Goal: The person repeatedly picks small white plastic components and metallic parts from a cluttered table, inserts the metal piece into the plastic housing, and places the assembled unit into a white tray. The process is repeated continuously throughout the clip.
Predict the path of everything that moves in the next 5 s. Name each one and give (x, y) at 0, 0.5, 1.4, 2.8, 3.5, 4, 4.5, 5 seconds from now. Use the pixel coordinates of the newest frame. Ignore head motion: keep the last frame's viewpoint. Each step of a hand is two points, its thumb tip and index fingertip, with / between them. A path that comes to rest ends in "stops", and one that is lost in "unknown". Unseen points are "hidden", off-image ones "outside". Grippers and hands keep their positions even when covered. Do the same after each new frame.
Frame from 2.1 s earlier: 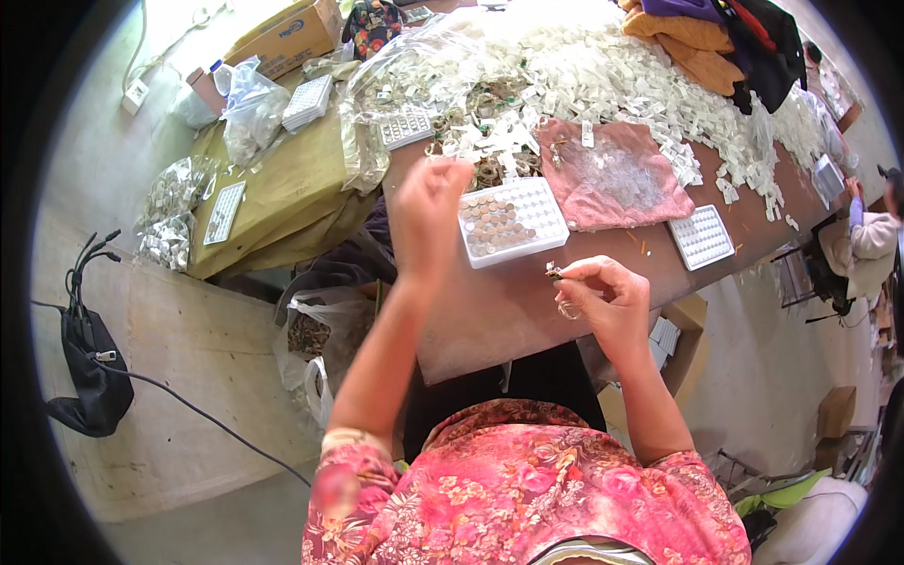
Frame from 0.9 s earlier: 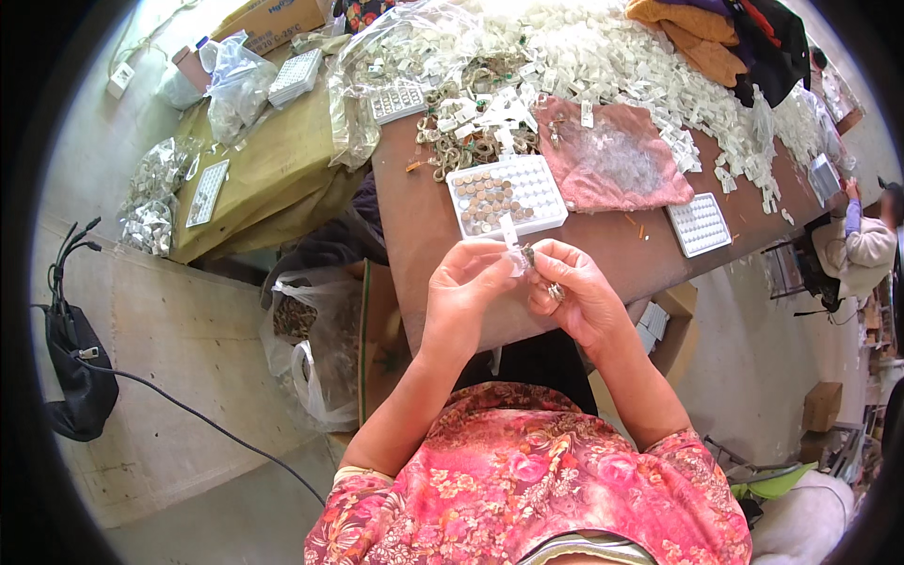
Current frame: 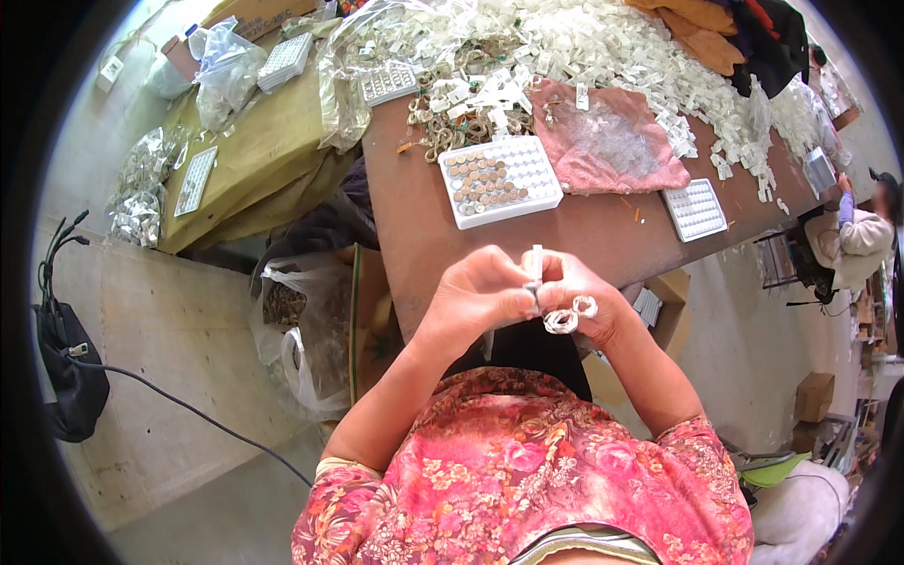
white hinged plastic housing: (537, 271) (506, 247) (512, 261) (504, 252) (507, 254) (508, 254) (500, 256) (469, 245)
coiled LED wire with circuit board: (566, 315) (540, 295) (523, 303) (543, 298) (528, 309) (525, 311) (507, 306) (493, 277)
left hand: (529, 298)/(521, 281) (511, 265)/(499, 260) (504, 260)/(505, 267) (503, 269)/(492, 264) (502, 271)/(491, 265) (505, 273)/(495, 265) (487, 262)/(495, 259) (458, 255)/(464, 248)
right hand: (530, 286)/(527, 285) (527, 283)/(536, 277) (521, 279)/(526, 278) (528, 288)/(531, 279) (526, 294)/(530, 286) (526, 291)/(533, 284) (513, 292)/(518, 286) (541, 234)/(544, 217)

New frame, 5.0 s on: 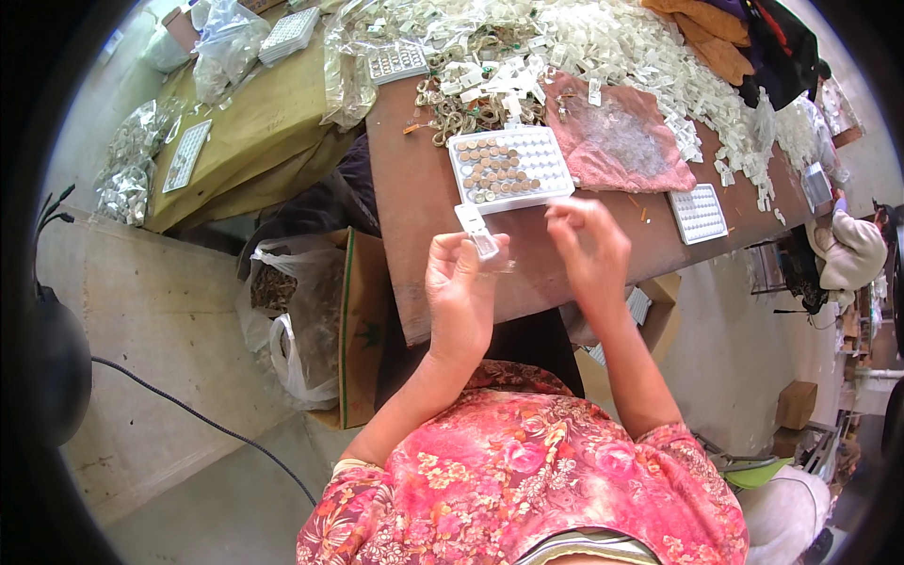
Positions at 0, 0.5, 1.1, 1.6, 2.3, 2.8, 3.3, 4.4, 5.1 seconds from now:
white hinged plastic housing: (477, 233) (489, 220) (491, 219) (502, 219) (492, 218) (490, 218) (502, 221) (524, 260) (529, 253)
coiled LED wire with circuit board: (501, 268) (507, 280) (510, 274) (514, 270) (511, 272) (507, 271) (511, 270) (523, 291) hidden
button cell battery: hidden (536, 173) (515, 183) (501, 229) hidden hidden hidden hidden hidden
button cell battery: hidden hidden hidden hidden hidden (495, 142) (503, 226) hidden hidden
left hand: (466, 243)/(473, 236) (479, 232)/(475, 224) (477, 227)/(482, 219) (488, 229)/(491, 222) (476, 228)/(483, 219) (474, 230)/(480, 219) (488, 231)/(491, 224) (509, 242)/(530, 234) (512, 238)/(535, 231)
right hand: (551, 227)/(555, 210) (542, 171)/(544, 162) (528, 187)/(526, 179) (522, 244)/(514, 230) (528, 174)/(525, 141) (501, 141)/(501, 132) (519, 225)/(517, 216) (523, 272)/(523, 241) (537, 267)/(534, 236)

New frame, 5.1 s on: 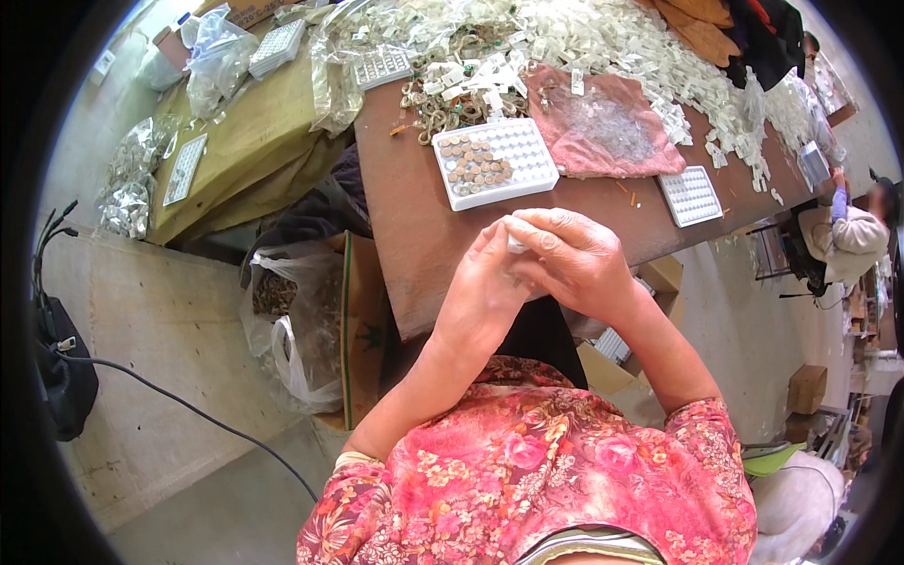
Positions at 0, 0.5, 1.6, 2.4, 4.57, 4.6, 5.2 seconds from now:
white hinged plastic housing: (514, 242) (536, 247) (528, 224) (526, 229) (540, 265) (528, 248) hidden
left hand: (497, 227)/(520, 220) (520, 242)/(538, 230) (509, 225)/(511, 211) (512, 229)/(510, 215) (531, 245)/(532, 239) (532, 251)/(529, 244) (403, 98)/(405, 86)
right hand: (523, 254)/(516, 223) (538, 254)/(536, 231) (581, 186)/(583, 167) (588, 143)/(587, 139) (580, 235)/(572, 221) (590, 234)/(583, 216) (593, 261)/(589, 253)

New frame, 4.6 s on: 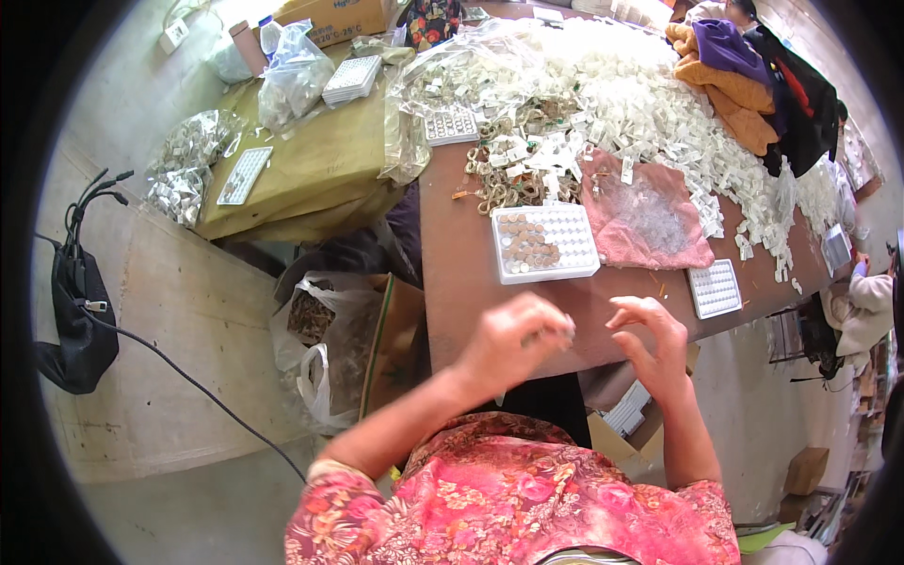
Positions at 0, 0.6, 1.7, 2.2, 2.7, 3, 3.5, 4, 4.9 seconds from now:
white hinged plastic housing: hidden hidden hidden hidden hidden (551, 187) (529, 174) (519, 281) (529, 312)
coiled LED wire with circuit board: hidden hidden hidden (596, 209) (593, 221) (593, 221) (595, 232) (621, 208) (590, 333)
coiled LED wire with circuit board: hidden hidden hidden (604, 223) (609, 262) stops
left hand: (566, 332)/(565, 326) (465, 158)/(467, 147) (551, 111)/(545, 81) (580, 209)/(595, 190) (541, 179)/(558, 169) (542, 179)/(554, 177) (520, 177)/(523, 155) (525, 279)/(533, 265) (567, 319)/(571, 304)
right hand: (619, 323)/(616, 307) (616, 343)/(615, 336) (602, 294)/(600, 282) (617, 291)/(611, 284) (630, 289)/(626, 278) (636, 288)/(631, 282) (610, 234)/(605, 217) (640, 211)/(643, 200) (603, 316)/(586, 294)

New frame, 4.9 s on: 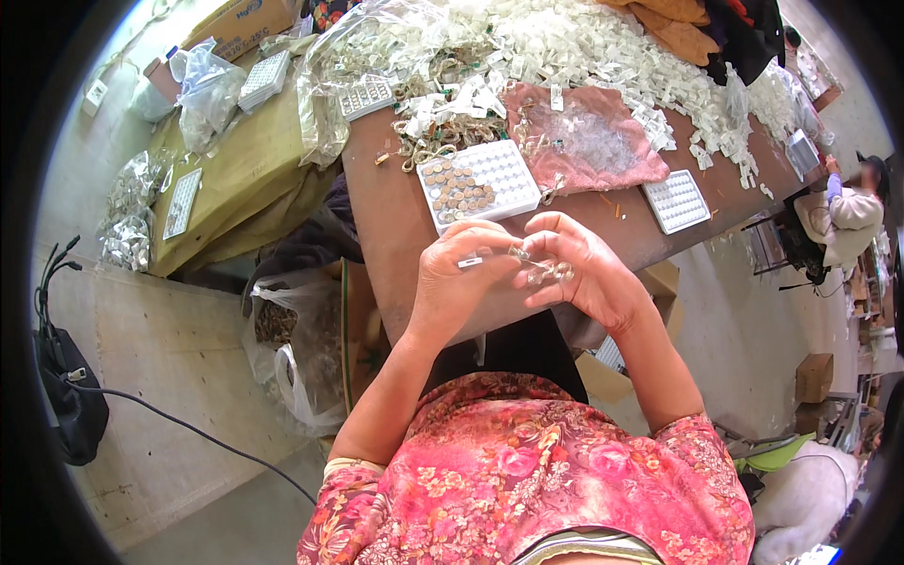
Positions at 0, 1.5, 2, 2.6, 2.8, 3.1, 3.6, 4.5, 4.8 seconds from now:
white hinged plastic housing: (472, 260) (488, 263) (497, 257) (507, 268) (489, 258) (481, 262) stops
coiled LED wire with circuit board: (545, 270) (540, 288) (529, 302) (538, 317) (520, 309) (519, 306) (517, 311) (515, 323) (492, 312)
left hand: (514, 259)/(515, 242) (497, 277)/(493, 253) (504, 284)/(491, 271) (508, 290)/(497, 279) (493, 278)/(482, 271) (489, 279)/(473, 273) (488, 283)/(473, 278) (483, 285)/(473, 277) (472, 272)/(472, 268)
right hand: (550, 247)/(529, 229) (538, 263)/(534, 261) (517, 279)/(515, 278) (520, 279)/(520, 282) (517, 298)/(516, 282) (505, 303)/(512, 292) (513, 305)/(524, 277) (505, 304)/(504, 299) (497, 295)/(498, 288)

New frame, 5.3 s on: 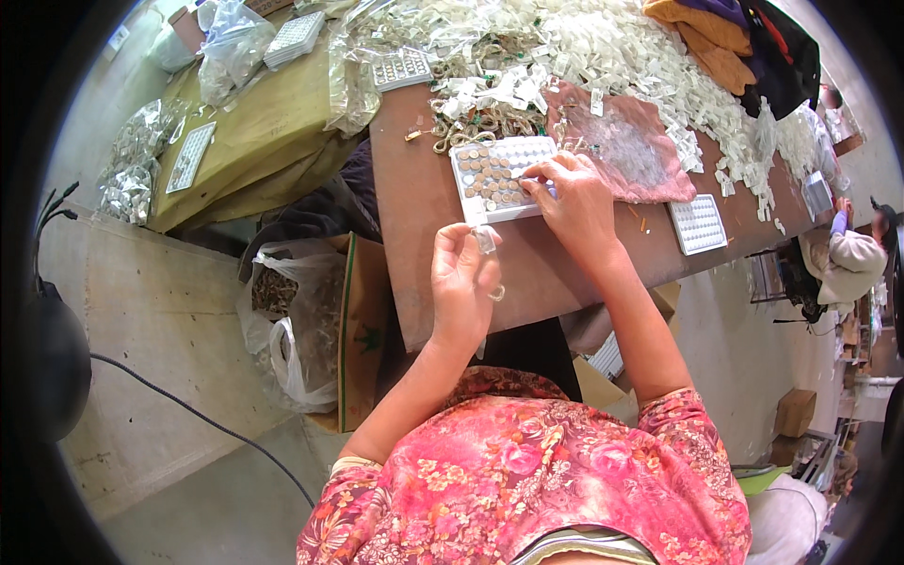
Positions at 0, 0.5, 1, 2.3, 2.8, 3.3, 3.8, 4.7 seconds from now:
white hinged plastic housing: (480, 229) (483, 226) (484, 225) (494, 219) (491, 227) (496, 226) (491, 224) (525, 261)
coiled LED wire with circuit board: (494, 290) (497, 279) (498, 278) (502, 280) (503, 282) (501, 281) (500, 280) (526, 289)
left hand: (469, 233)/(472, 230) (469, 235)/(474, 228) (470, 235)/(475, 228) (475, 236)/(481, 229) (475, 237)/(480, 230) (483, 239)/(486, 233) (477, 239)/(483, 233) (510, 244)/(533, 232)
right hand: (529, 185)/(534, 176) (528, 172)/(526, 162) (534, 175)/(531, 168) (505, 252)/(495, 236) (534, 196)/(536, 188) (507, 235)/(508, 225) (506, 254)/(498, 232) (533, 268)/(525, 241)

